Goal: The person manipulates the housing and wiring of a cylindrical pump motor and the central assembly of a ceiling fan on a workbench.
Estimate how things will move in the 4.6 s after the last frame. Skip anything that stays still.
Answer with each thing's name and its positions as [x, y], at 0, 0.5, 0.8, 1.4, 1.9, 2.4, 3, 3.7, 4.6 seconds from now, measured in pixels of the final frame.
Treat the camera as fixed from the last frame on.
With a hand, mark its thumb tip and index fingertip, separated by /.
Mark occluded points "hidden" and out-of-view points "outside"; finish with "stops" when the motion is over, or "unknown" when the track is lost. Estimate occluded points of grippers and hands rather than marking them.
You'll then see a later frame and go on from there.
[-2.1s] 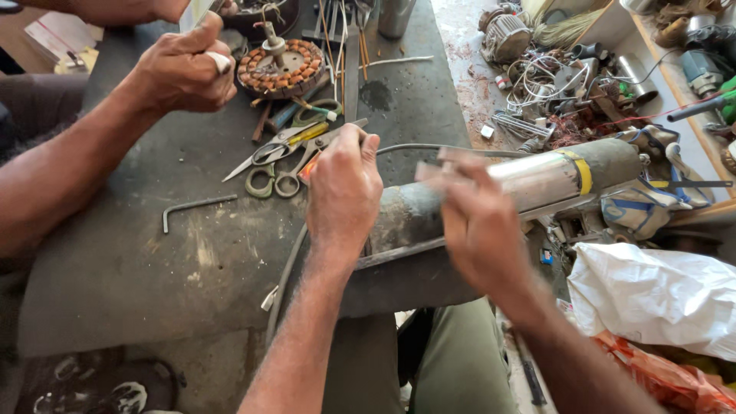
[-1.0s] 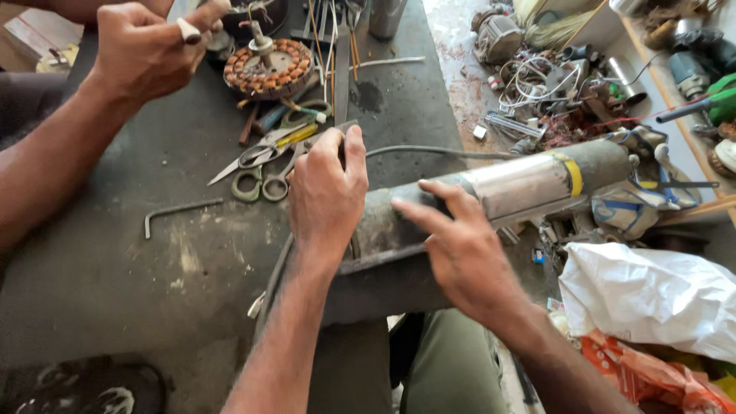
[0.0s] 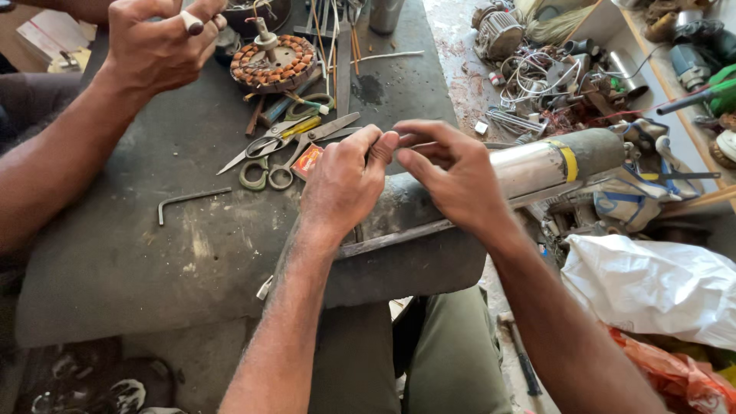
cylindrical pump motor with yellow band: [495, 181] [481, 184] [477, 189] [477, 186] [509, 180] [501, 178] [509, 180] [479, 194] [475, 198]
left hand: [395, 135]/[379, 153] [376, 116]/[376, 155] [380, 116]/[375, 160] [384, 120]/[371, 160] [383, 122]/[371, 157] [397, 153]/[387, 137] [389, 150]/[384, 148] [389, 150]/[384, 152] [388, 155]/[382, 155]
right hand: [404, 157]/[401, 128] [402, 186]/[408, 173] [411, 204]/[410, 188] [434, 210]/[406, 192] [434, 192]/[421, 182] [421, 144]/[406, 137] [420, 150]/[414, 148] [409, 206]/[408, 188] [436, 222]/[412, 200]

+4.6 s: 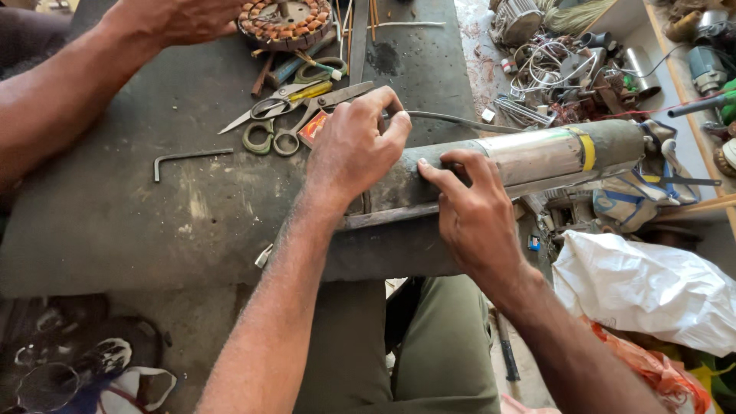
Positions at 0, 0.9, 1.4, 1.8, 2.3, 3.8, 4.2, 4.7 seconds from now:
cylindrical pump motor with yellow band: [489, 168] [485, 163] [484, 167] [488, 166] [486, 165] [486, 160] [485, 164] [506, 163]
right hand: [445, 190]/[424, 165] [451, 184]/[428, 147] [433, 203]/[410, 161] [453, 186]/[429, 142] [445, 198]/[419, 161] [430, 218]/[415, 171] [427, 216]/[409, 171] [416, 160]/[420, 123]

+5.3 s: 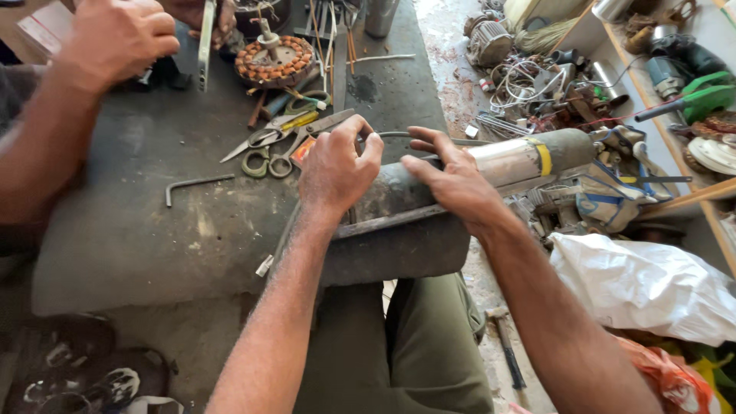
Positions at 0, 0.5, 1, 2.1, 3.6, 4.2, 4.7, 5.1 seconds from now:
cylindrical pump motor with yellow band: [481, 169] [480, 173] [480, 175] [477, 174] [478, 174] [479, 174] [475, 172] [464, 181]
right hand: [405, 163]/[411, 129] [395, 184]/[414, 134] [396, 166]/[410, 145] [397, 169]/[418, 131] [395, 187]/[411, 139] [417, 160]/[407, 161] [421, 161]/[425, 182] [418, 214]/[408, 179]

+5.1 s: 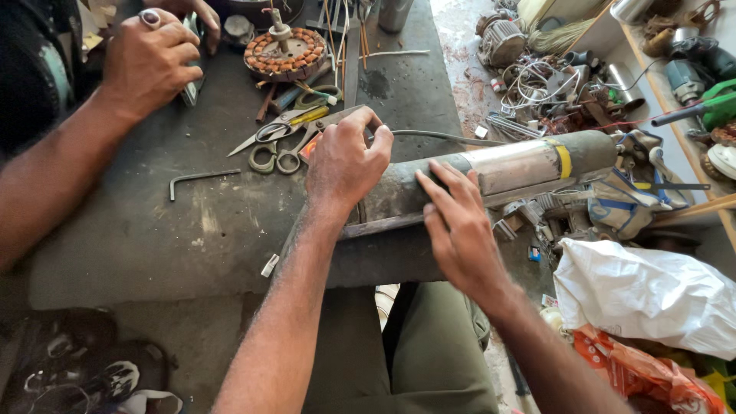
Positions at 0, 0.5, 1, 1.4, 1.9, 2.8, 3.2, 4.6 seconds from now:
cylindrical pump motor with yellow band: [480, 175] [483, 172] [494, 162] [491, 160] [495, 160] [492, 163] [476, 167] [473, 160]
left hand: [385, 128]/[379, 135] [382, 114]/[377, 118] [375, 110]/[365, 112] [376, 112]/[365, 112] [379, 112]/[368, 111] [382, 115]/[372, 114] [380, 115]/[369, 115] [379, 120]/[366, 119]
right hand: [430, 207]/[421, 171] [440, 202]/[445, 164] [411, 171]/[440, 127] [411, 168]/[438, 125] [408, 173]/[442, 125] [401, 161]/[437, 128] [403, 214]/[406, 171] [434, 194]/[408, 145]

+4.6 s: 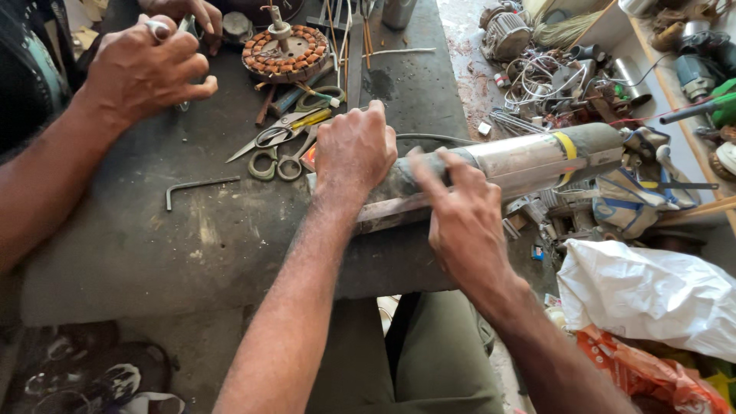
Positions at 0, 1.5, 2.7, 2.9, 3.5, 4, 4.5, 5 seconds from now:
cylindrical pump motor with yellow band: [483, 169] [492, 166] [478, 171] [475, 173] [484, 161] [477, 167] [476, 165] [462, 162]
left hand: [385, 127]/[371, 125] [385, 126]/[372, 127] [374, 120]/[365, 123] [377, 118]/[368, 125] stops
right hand: [443, 204]/[417, 155] [407, 181]/[457, 124] [411, 211]/[397, 176] [412, 220]/[396, 187] [405, 167]/[445, 107] [395, 169]/[424, 118] [399, 169]/[425, 125] [409, 189]/[402, 171]

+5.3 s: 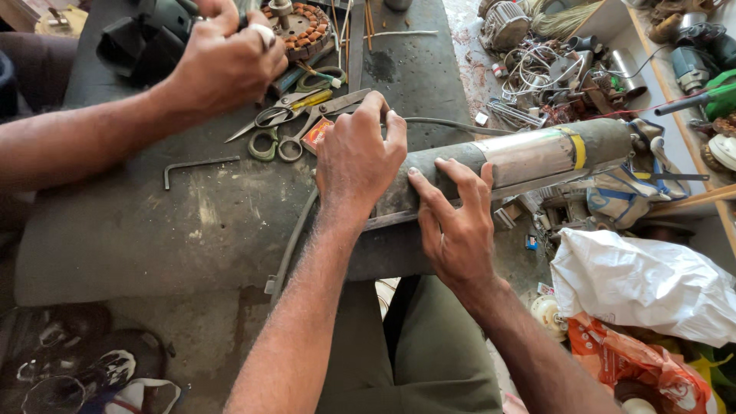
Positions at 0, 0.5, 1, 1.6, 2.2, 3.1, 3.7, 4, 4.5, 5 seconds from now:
cylindrical pump motor with yellow band: [485, 167] [485, 170] [486, 169] [486, 166] [493, 160] [505, 152] [501, 150] [501, 144] [506, 142] [487, 150]
left hand: [394, 113]/[384, 121] [391, 117]/[381, 124] [394, 115]/[383, 120] [393, 115]/[382, 121] [383, 116]/[374, 122] [398, 119]/[384, 116] [391, 118]/[380, 124] [387, 122]/[376, 133] [382, 115]/[373, 123] [384, 108]/[375, 118]
right hand: [423, 202]/[412, 173] [433, 204]/[414, 167] [441, 205]/[422, 172] [441, 199]/[412, 166] [437, 164]/[424, 134] [404, 112]/[396, 100] [403, 90]/[394, 76] [397, 103]/[372, 64] [449, 130]/[420, 102] [438, 172]/[412, 145]

